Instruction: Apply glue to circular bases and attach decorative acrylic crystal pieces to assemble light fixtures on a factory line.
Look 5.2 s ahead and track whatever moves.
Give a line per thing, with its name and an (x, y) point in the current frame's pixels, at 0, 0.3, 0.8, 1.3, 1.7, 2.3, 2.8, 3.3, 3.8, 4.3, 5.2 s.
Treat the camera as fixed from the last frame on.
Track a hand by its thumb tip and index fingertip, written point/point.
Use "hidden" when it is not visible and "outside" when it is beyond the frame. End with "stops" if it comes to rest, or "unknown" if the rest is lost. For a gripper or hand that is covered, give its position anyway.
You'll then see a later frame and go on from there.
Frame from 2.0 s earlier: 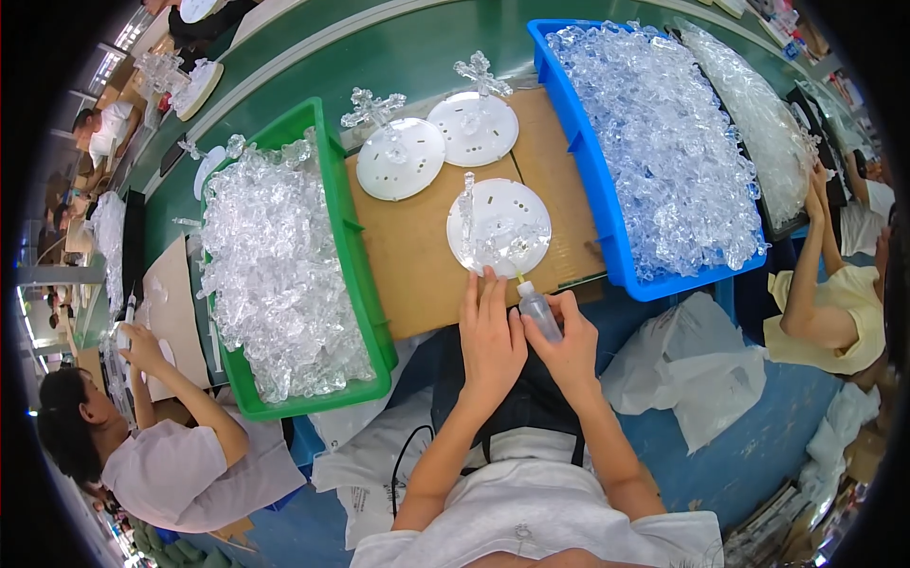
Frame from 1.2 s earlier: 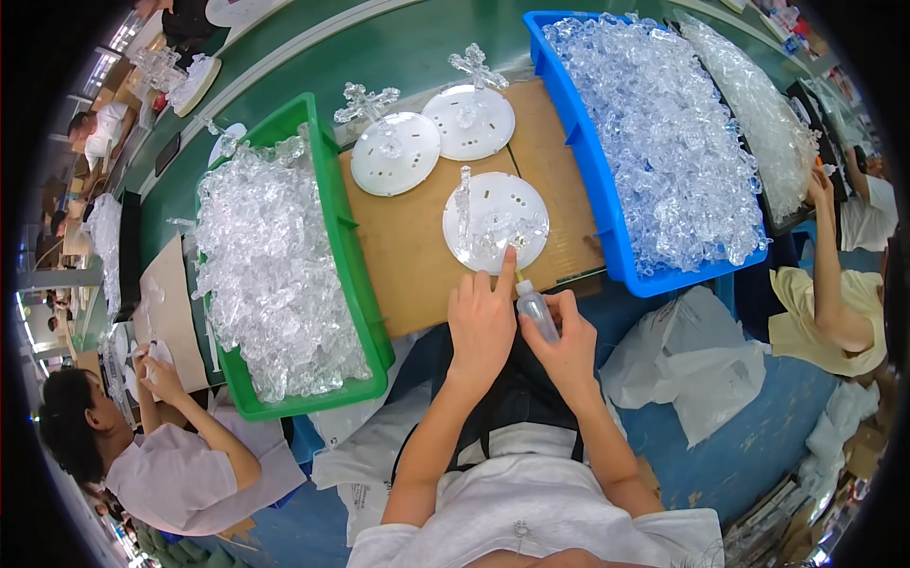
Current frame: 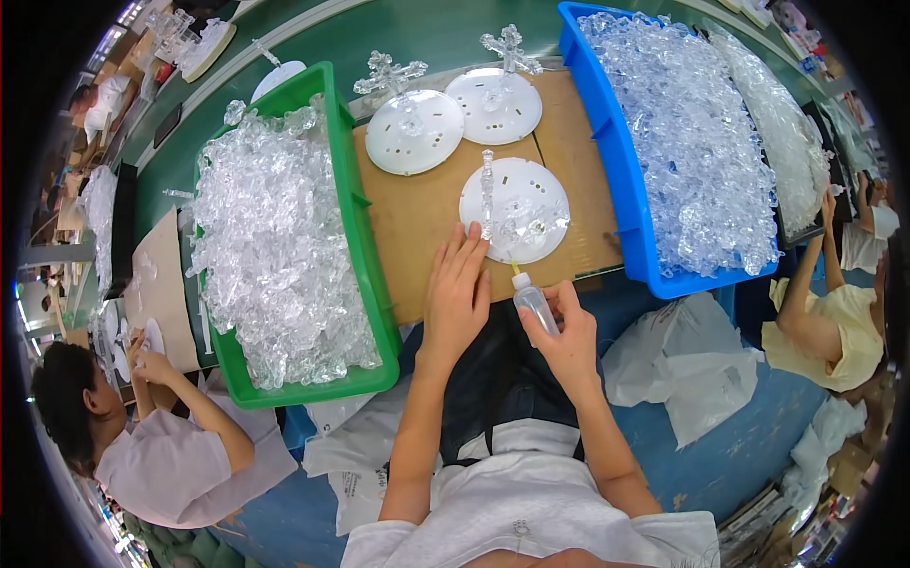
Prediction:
small glue bottle with yellow nozzle: (533, 304) (529, 304) (520, 309) (537, 302) (543, 300) (546, 298) (595, 203) (589, 211) stops
white round base with crystal cross: (515, 210) (514, 210) (510, 210) (513, 208) (513, 208) (513, 208) (513, 208) (513, 208) (485, 188) (427, 14) outside
white round base with crystal cross: (279, 81) (279, 81) (279, 81) (279, 81) (279, 81) (279, 81) (279, 81) (279, 81) (279, 81) (279, 81) (408, 193)
left hand: (482, 272)/(486, 235) (482, 274)/(485, 239) (483, 272)/(487, 242) (507, 254)/(493, 228) (500, 238)/(487, 218) (502, 239)/(487, 217) (513, 240)/(492, 215) (493, 268)/(474, 245) (482, 260)/(472, 247) (480, 268)/(475, 255) (492, 277)/(455, 244)
right hand: (524, 311)/(542, 301) (520, 311)/(538, 303) (515, 310)/(530, 306) (526, 307)/(544, 297) (522, 308)/(544, 298) (527, 309)/(546, 296) (569, 219)/(601, 197) (601, 280)/(620, 240) (535, 154)/(522, 151) outside (494, 138)/(472, 123)

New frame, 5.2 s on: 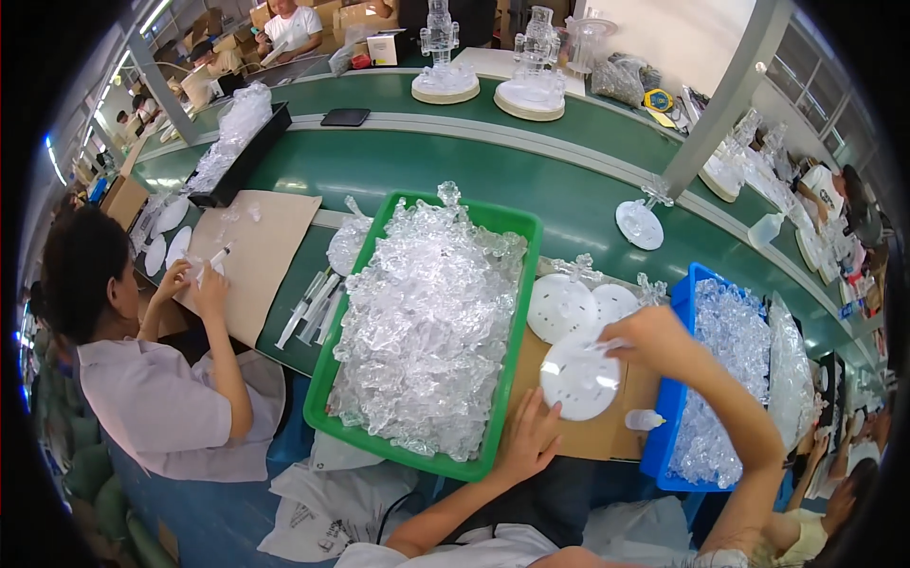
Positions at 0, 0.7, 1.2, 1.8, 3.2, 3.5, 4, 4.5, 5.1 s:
white round base with crystal cross: (580, 376) (559, 400) (559, 408) (563, 409) (572, 415) (569, 414) (565, 411) (563, 396) (564, 398)
clear acrylic figurine: (449, 197) (448, 192) (569, 434) (562, 418) (576, 421) (568, 420) (562, 407) stops
left hand: (555, 435)/(548, 403) (550, 452)/(556, 427) (552, 461)/(550, 429) (531, 445)/(538, 426) (547, 464)/(561, 444) (545, 463)/(555, 444) (546, 457)/(549, 434) (538, 437)/(539, 417) (538, 439)/(541, 421)
right hand: (618, 354)/(610, 336) (446, 202)/(452, 177) (590, 438)/(585, 422) (558, 427)/(573, 410) (572, 428)/(591, 415) (563, 427)/(581, 417) (586, 435)/(600, 412) (703, 394)/(705, 387) (691, 391)/(690, 386)

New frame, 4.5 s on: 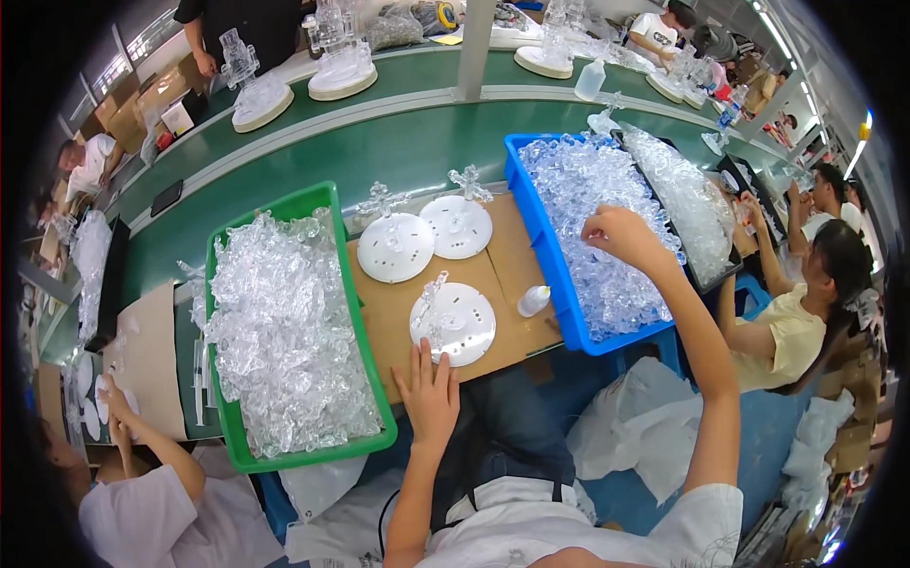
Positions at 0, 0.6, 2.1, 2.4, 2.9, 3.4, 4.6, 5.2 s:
small glue bottle with yellow nozzle: (533, 301) (533, 301) (533, 301) (533, 301) (533, 301) (533, 301) (521, 375) (515, 374)
small clear acrylic ornament: hidden (577, 248) (470, 331) (467, 335) (468, 331) (472, 334) (492, 331) (492, 331)
left hand: (454, 374)/(444, 356) (456, 377)/(447, 358) (457, 382)/(449, 353) (462, 382)/(456, 349) (457, 382)/(452, 346) (457, 384)/(447, 348) (480, 378)/(467, 344) (479, 379)/(466, 347)
right hand: (592, 246)/(590, 239) (580, 251)/(576, 247) (489, 343)/(475, 340) (481, 346)/(468, 344) (474, 340)/(480, 323) (480, 343)/(486, 334) (515, 387)/(528, 366) (509, 385)/(521, 371)

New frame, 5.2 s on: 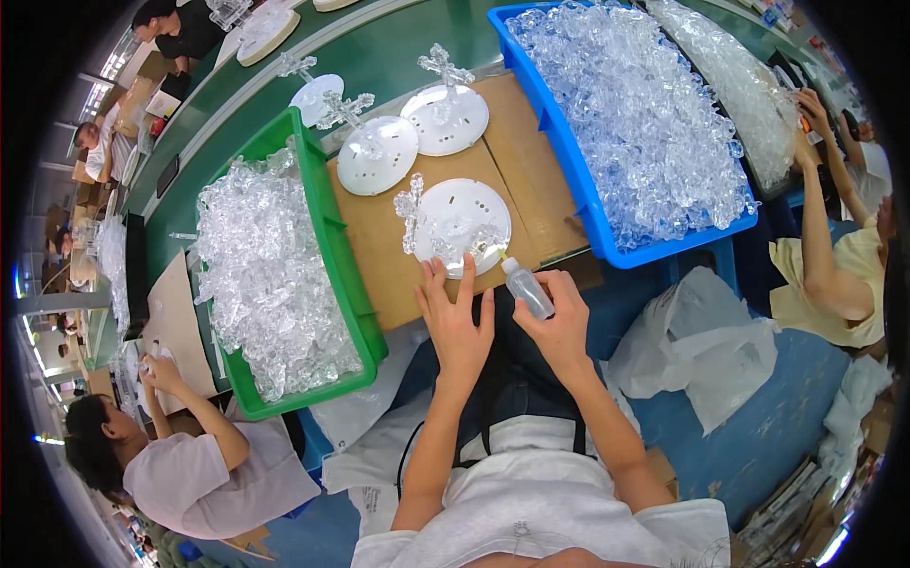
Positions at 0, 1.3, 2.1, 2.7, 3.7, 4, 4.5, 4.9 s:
small glue bottle with yellow nozzle: (526, 288) (525, 290) (524, 306) (550, 271) (533, 195) stops
white round base with crystal cross: (317, 99) (317, 99) (317, 99) (317, 99) (317, 99) outside (601, 44) (592, 87)
left hand: (488, 293)/(469, 257) (487, 292)/(468, 256) (497, 300)/(482, 274) (511, 290)/(493, 250) (516, 300)/(510, 271) (520, 301)/(514, 273) (504, 291)/(500, 258) (494, 301)/(494, 271)
right hand: (522, 301)/(535, 284) (520, 303)/(532, 286) (515, 318)/(530, 302) (538, 289)/(557, 264) outside outside (611, 19)/(625, 7) (591, 81)/(602, 41)

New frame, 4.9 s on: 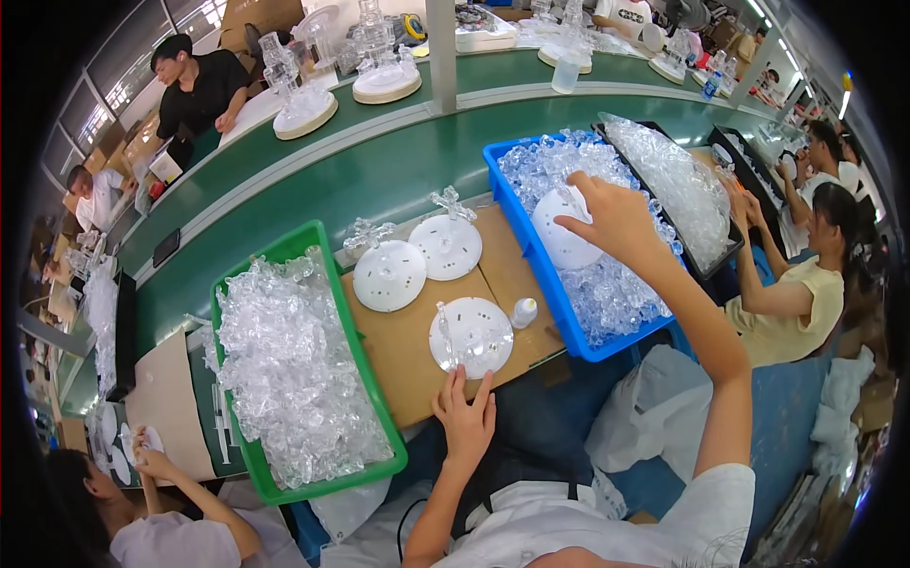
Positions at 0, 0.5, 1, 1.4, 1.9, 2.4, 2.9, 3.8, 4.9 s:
small glue bottle with yellow nozzle: (523, 312) (523, 312) (521, 313) (510, 416) stops
left hand: (489, 399)/(488, 374) (459, 392)/(457, 373) (467, 398)/(464, 379) (466, 387)/(445, 364) (465, 370)/(449, 355) stops
right hand: (566, 218)/(575, 184) (581, 330)/(586, 299) (510, 328)/(533, 306) (499, 435)/(519, 405) (498, 427)/(512, 400) (500, 425)/(512, 399) (501, 427)/(512, 401) stops

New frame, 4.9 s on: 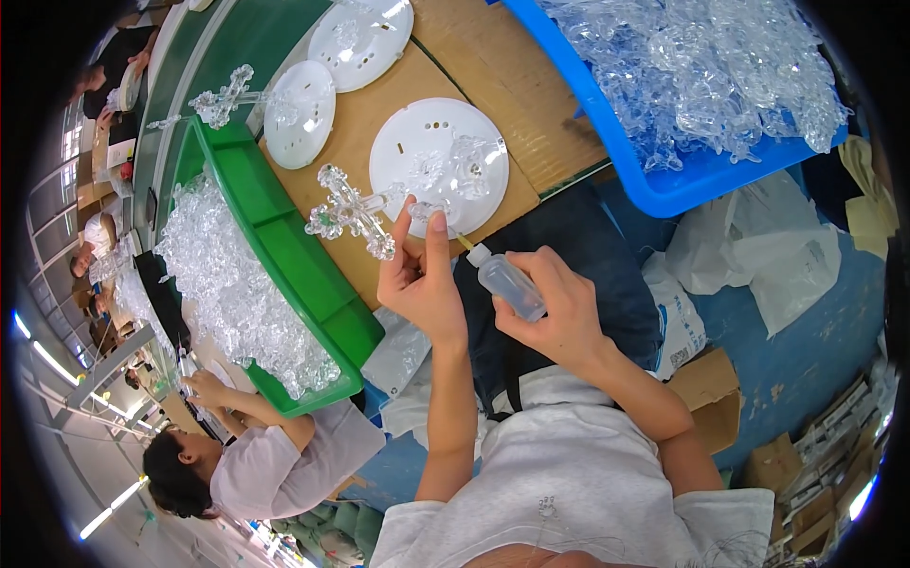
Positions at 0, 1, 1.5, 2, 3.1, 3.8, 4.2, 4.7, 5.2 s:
small glue bottle with yellow nozzle: (509, 284) (524, 143) (517, 97) stops
white round base with crystal cross: (439, 168) (439, 168) (439, 168) (408, 170) outside hidden hidden hidden hidden
white round base with crystal cross: hidden (199, 89) (199, 89) (199, 89) (199, 89) (387, 186) (364, 207) stops
clear acrylic figurine: hidden hidden hidden hidden hidden hidden hidden (237, 147) (391, 320)
right hand: (504, 299)/(512, 260) (519, 175)/(543, 120) (566, 191)/(583, 120) (398, 140)/(384, 142) outside (384, 125)/(361, 113) (222, 159)/(225, 150) (237, 147)/(228, 137) (404, 321)/(374, 302)

